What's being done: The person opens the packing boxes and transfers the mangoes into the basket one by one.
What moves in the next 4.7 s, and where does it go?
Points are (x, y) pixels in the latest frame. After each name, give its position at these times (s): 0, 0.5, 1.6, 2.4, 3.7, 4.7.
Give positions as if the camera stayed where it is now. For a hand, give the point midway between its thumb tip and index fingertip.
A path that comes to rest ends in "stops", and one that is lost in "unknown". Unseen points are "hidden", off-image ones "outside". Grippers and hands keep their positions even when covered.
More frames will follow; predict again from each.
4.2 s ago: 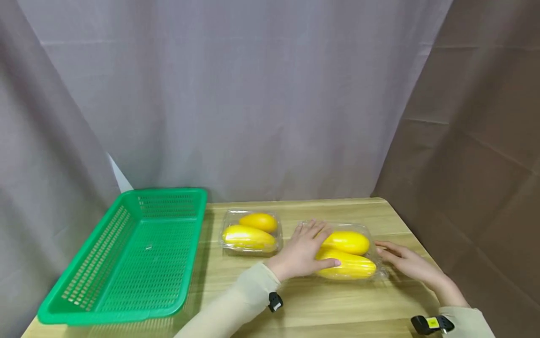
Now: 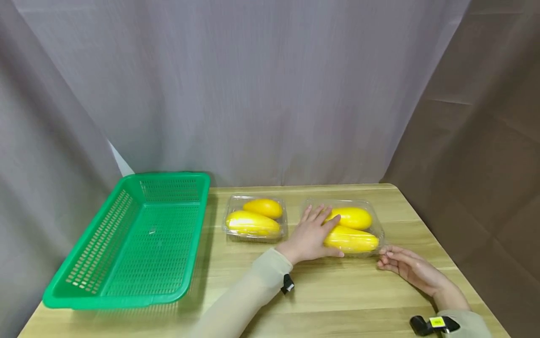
right hand: (391, 254) (393, 251) (393, 250) (394, 250) (394, 250) (386, 244)

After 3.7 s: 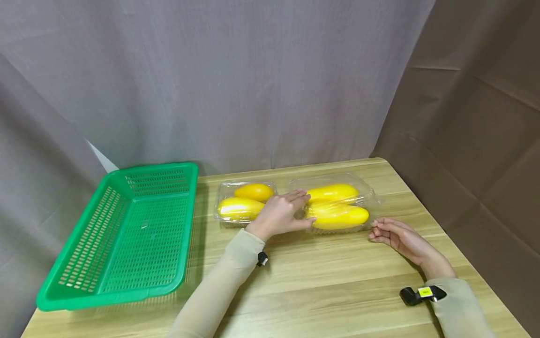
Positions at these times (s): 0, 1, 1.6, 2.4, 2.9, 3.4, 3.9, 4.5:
right hand: (383, 225) (376, 220) (346, 226) (327, 228) (328, 232) stops

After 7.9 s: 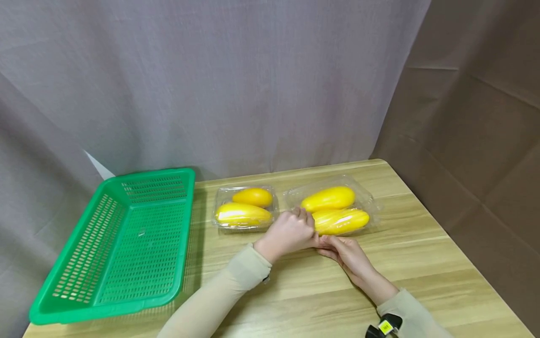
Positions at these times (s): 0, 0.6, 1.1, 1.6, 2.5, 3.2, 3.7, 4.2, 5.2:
large clear plastic clamshell box: (332, 207) (332, 207) (332, 207) (330, 204) (331, 197) stops
left hand: (318, 228) (322, 231) (321, 231) (312, 203) (302, 160) (293, 166) (297, 178) (304, 186) (304, 205)

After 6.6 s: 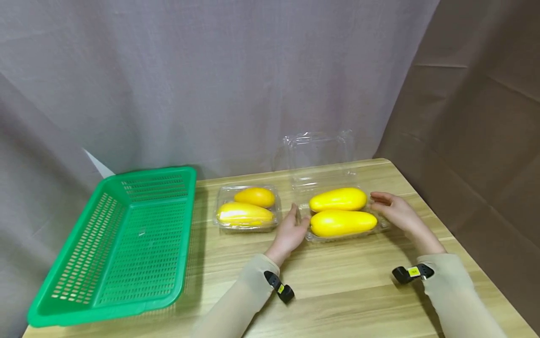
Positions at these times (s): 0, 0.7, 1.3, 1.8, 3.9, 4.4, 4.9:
large yellow mango: (343, 223) (343, 223) (343, 223) (346, 225) (349, 207) (358, 183) (361, 146)
left hand: (309, 208) (310, 208) (310, 202) (339, 201) (349, 208) (356, 185) (355, 152)

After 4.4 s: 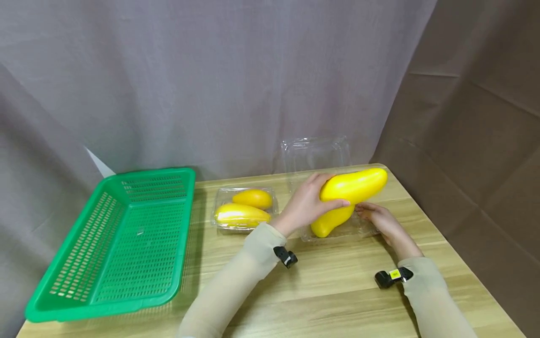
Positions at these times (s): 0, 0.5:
large yellow mango: (353, 186) (356, 150)
left hand: (351, 188) (350, 156)

